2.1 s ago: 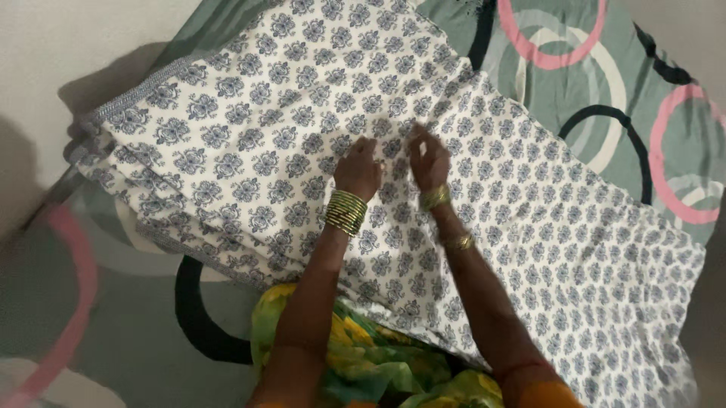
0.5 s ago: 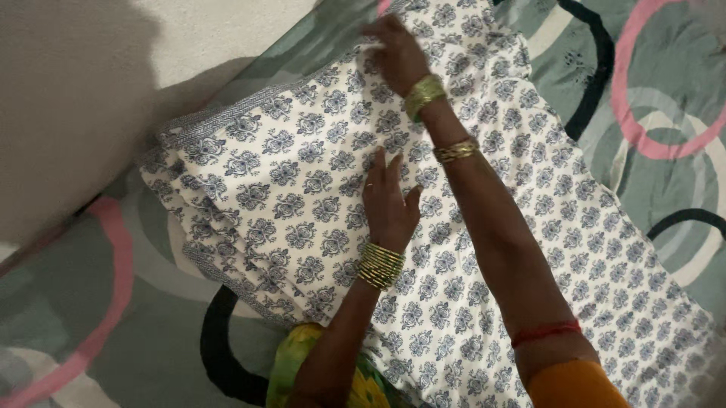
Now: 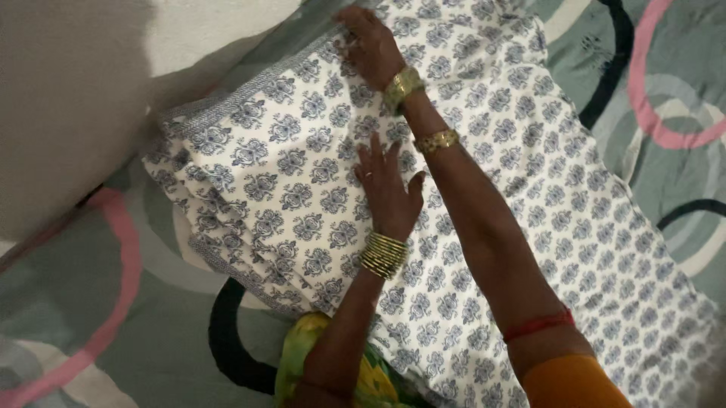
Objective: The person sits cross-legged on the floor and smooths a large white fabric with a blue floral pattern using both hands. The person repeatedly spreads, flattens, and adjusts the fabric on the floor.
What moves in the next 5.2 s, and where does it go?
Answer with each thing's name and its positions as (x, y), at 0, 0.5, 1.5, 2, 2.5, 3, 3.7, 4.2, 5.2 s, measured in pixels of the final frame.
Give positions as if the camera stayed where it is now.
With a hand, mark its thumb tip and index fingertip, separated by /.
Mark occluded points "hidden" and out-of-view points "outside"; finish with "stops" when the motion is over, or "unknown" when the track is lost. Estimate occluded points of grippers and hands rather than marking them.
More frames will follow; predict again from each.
white fabric with blue floral pattern: (499, 227) (489, 268) (567, 344) (569, 345) (573, 347) (584, 370) (564, 365) (560, 342) (539, 348)
left hand: (421, 171)/(394, 140) (467, 207)/(469, 168) (544, 395)/(556, 353) (523, 363)/(530, 322) (525, 380)/(528, 333) outside/(548, 391) outside/(536, 393) outside/(535, 385) (521, 366)/(526, 325)
right hand: (341, 34)/(340, 12) (477, 268)/(503, 239) outside outside outside outside outside outside outside

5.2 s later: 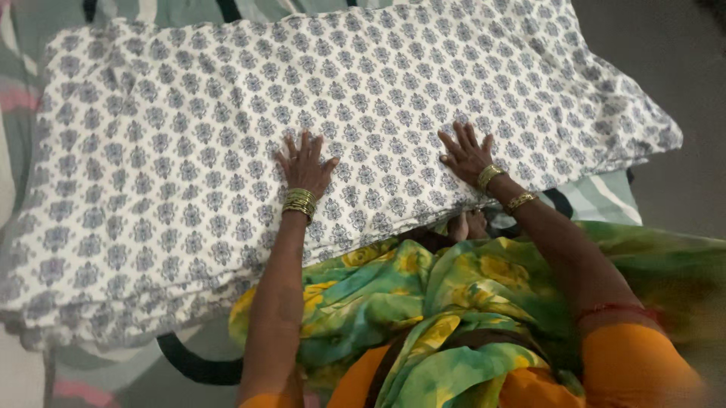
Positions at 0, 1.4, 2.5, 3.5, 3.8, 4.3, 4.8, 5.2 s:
white fabric with blue floral pattern: (335, 136) (335, 124) (362, 97) (358, 110) (365, 110) (314, 117) stops
left hand: (336, 157)/(319, 137) (408, 171)/(392, 142) (458, 153)/(444, 119) (524, 161)/(547, 139) (564, 153)/(564, 120) (554, 157)/(558, 119) (553, 155)/(557, 117) (563, 152)/(571, 112)
right hand: (439, 157)/(441, 131) (431, 142)/(428, 119) (608, 95)/(627, 78) (627, 112)/(627, 113) (637, 110)/(642, 99) (600, 150)/(607, 119) (611, 213)/(615, 190) (624, 211)/(627, 189)

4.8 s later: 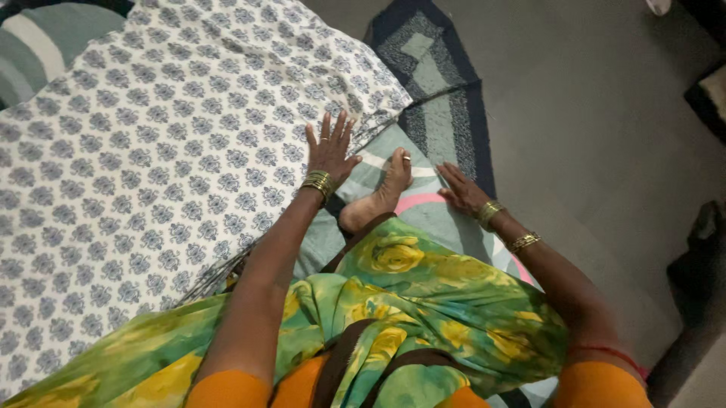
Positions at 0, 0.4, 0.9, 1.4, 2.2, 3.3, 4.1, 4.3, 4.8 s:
left hand: (361, 158)/(350, 120) (367, 153)/(358, 113) (381, 155)/(381, 123) (381, 157)/(381, 139) (371, 167)/(378, 131) (279, 189)/(266, 155) (289, 163)/(259, 130) (278, 151)/(258, 122) (274, 148)/(262, 121)
right hand: (438, 192)/(437, 168) (438, 194)/(438, 170) (464, 222)/(466, 201) (456, 223)/(457, 204) (482, 228)/(473, 202) (311, 173)/(309, 139) (293, 155)/(283, 119) (291, 150)/(282, 117) (283, 148)/(276, 124)

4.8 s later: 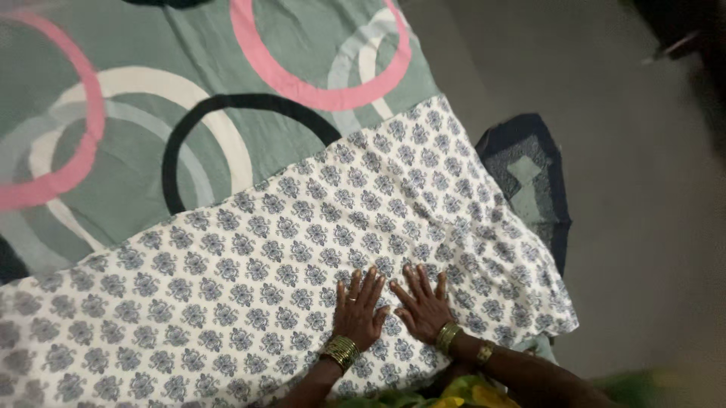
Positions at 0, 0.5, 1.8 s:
left hand: (386, 304)/(380, 274) (376, 306)/(370, 275) (346, 314)/(332, 284)
right hand: (396, 308)/(393, 280) (389, 309)/(383, 281) (372, 349)/(368, 319)

